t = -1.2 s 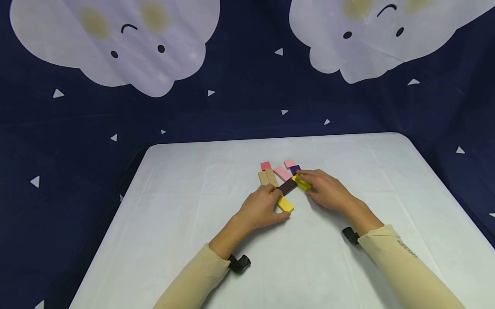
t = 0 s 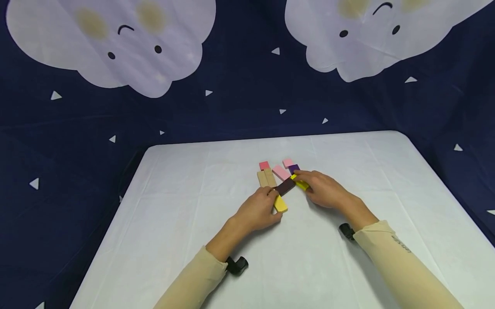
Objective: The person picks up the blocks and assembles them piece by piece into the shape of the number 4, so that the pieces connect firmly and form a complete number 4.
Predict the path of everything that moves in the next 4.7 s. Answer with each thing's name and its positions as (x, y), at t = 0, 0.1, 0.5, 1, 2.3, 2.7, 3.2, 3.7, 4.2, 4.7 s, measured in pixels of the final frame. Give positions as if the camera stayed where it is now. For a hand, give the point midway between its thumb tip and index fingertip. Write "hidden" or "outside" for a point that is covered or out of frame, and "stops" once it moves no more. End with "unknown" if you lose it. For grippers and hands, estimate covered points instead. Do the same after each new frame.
pale yellow rectangular block: (281, 204) (281, 205) (278, 212) (277, 221) (280, 230) stops
left hand: (280, 205) (280, 206) (279, 213) (278, 222) (281, 231) (281, 232) (282, 230) (279, 216) (274, 194) (270, 178)

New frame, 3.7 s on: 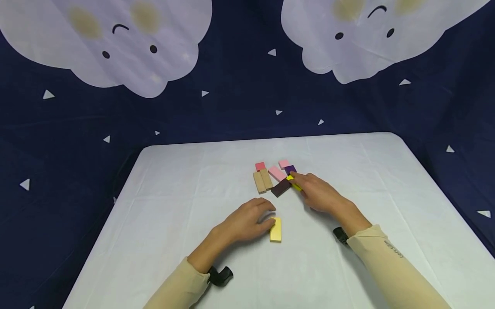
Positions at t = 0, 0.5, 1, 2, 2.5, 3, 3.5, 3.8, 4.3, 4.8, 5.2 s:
bright yellow rectangular block: (295, 184) (295, 184) (295, 184) (295, 184) (295, 184) (295, 184) (296, 185) (297, 186) (295, 192) (288, 198) (284, 205)
dark brown rectangular block: (282, 187) (282, 187) (282, 187) (282, 187) (282, 187) (282, 187) (282, 187) (282, 187) (282, 187) (276, 193) (274, 194)
left hand: (275, 217) (270, 195) (266, 179) (261, 167) stops
right hand: (296, 187) (297, 187) (296, 187) (297, 187) (296, 187) (296, 187) (297, 187) (296, 189) (292, 194) (284, 200) (281, 208)

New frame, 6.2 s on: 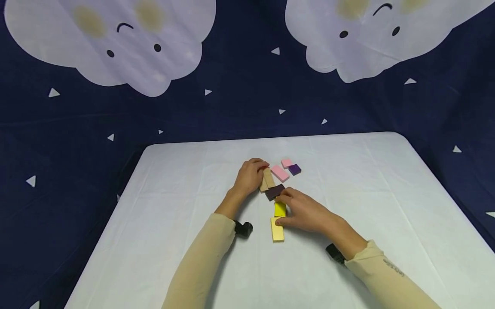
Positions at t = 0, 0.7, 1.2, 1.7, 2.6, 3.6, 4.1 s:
coral pink square block: hidden hidden hidden hidden (265, 166) (259, 165) (253, 163)
right hand: (277, 213) (279, 217) (280, 224) (280, 227) unknown

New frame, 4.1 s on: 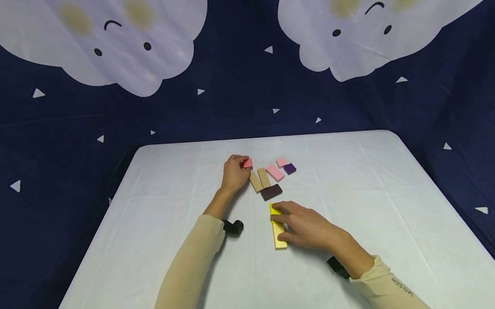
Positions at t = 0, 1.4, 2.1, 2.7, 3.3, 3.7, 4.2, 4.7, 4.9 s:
coral pink square block: (247, 163) (277, 192) (282, 196) (274, 197) stops
left hand: (249, 163) (280, 195) (285, 195) (279, 198) stops

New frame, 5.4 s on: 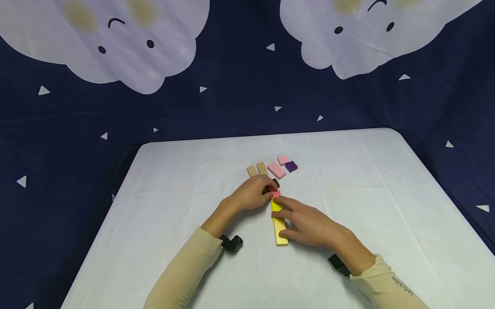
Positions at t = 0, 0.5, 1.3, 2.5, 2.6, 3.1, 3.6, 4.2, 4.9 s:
dark brown rectangular block: (271, 185) (271, 185) (269, 185) (269, 187) (269, 187) (262, 188) (259, 193) (261, 197) (266, 196)
left hand: (276, 192) (270, 188) (267, 188) (265, 190) (265, 190) (259, 191) (255, 194) (258, 199) (270, 206)

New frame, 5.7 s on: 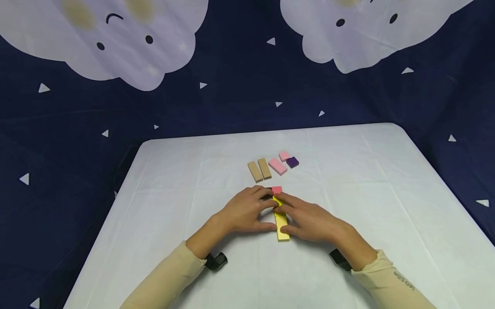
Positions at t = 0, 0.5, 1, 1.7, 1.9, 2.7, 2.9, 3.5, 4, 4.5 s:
right hand: (279, 222) (279, 222) (279, 222) (279, 223) (282, 221) (298, 195) (296, 193) (292, 181) (288, 175) (284, 169)

